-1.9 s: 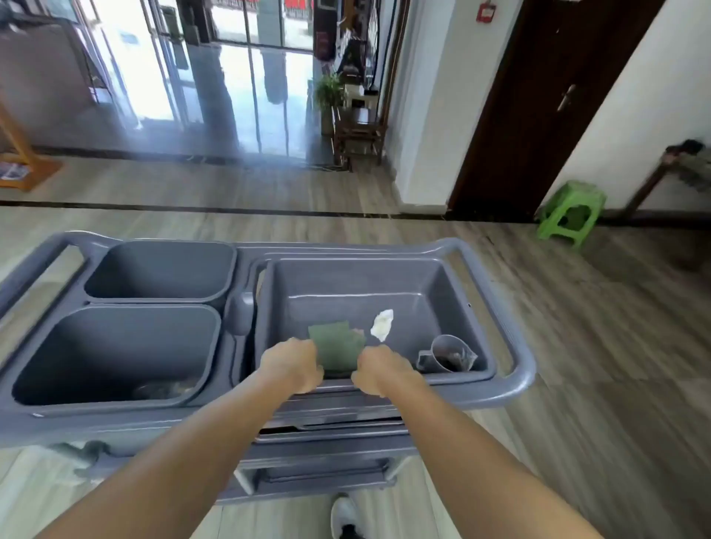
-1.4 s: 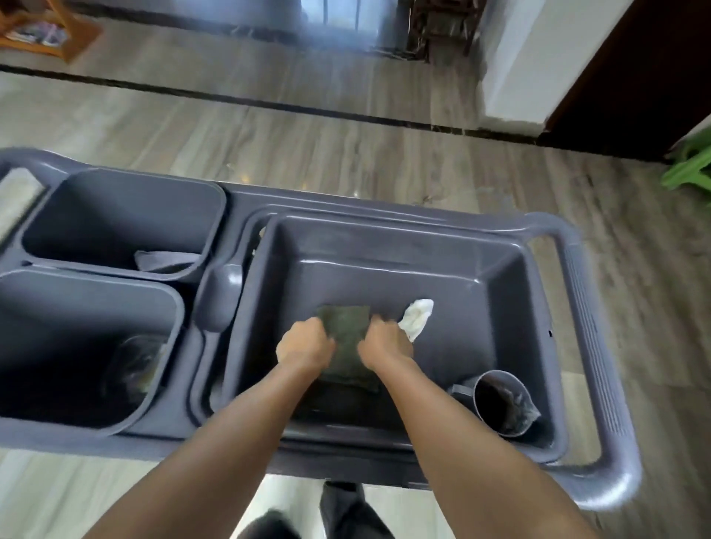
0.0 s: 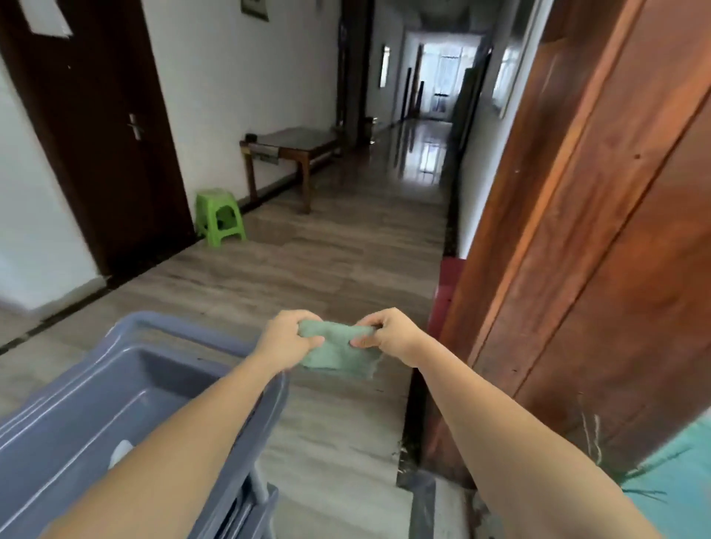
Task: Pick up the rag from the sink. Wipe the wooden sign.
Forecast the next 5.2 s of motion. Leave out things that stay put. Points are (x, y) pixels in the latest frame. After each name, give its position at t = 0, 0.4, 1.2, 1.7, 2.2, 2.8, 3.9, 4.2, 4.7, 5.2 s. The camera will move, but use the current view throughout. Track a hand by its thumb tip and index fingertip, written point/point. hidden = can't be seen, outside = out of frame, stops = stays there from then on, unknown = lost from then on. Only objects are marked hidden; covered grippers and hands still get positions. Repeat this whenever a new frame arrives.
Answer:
green rag: (338, 348) (616, 261) outside outside outside outside outside outside outside outside
left hand: (321, 342)/(320, 330) (595, 240)/(587, 241) outside outside outside outside outside outside outside outside
right hand: (351, 348)/(351, 338) (637, 252)/(627, 256) outside outside outside outside outside outside outside outside

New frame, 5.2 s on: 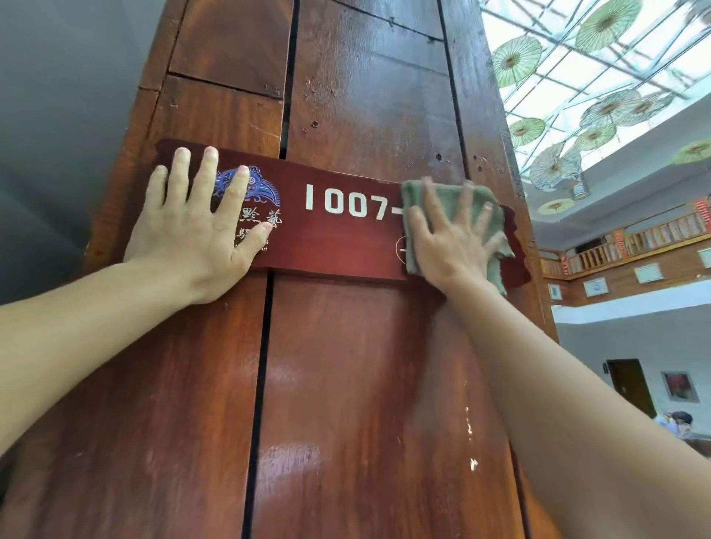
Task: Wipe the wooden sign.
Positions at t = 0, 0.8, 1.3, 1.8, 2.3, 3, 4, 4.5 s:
green rag: (453, 231) (335, 222) (287, 203) (269, 203) (340, 228) (381, 230) (476, 255) (383, 391)
left hand: (266, 221)/(236, 160) (193, 278)/(145, 209) (193, 299)/(114, 235) (191, 301)/(110, 235) (195, 303)/(114, 242) (225, 302)/(114, 252) (242, 316)/(134, 276) (364, 355)/(351, 393)
right hand: (418, 205)/(433, 174) (285, 217)/(293, 170) (228, 191)/(249, 146) (194, 184)/(224, 140) (277, 198)/(306, 164) (336, 229)/(338, 187) (437, 241)/(443, 209) (379, 403)/(363, 355)

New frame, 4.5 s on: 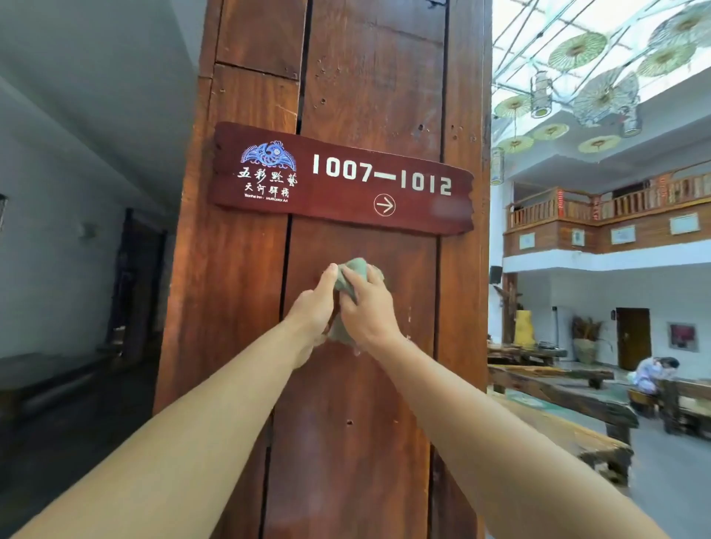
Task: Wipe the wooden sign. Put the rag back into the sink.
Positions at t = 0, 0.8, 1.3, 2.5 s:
left hand: (335, 267)/(333, 291) outside unknown
right hand: (345, 294)/(341, 270) outside unknown

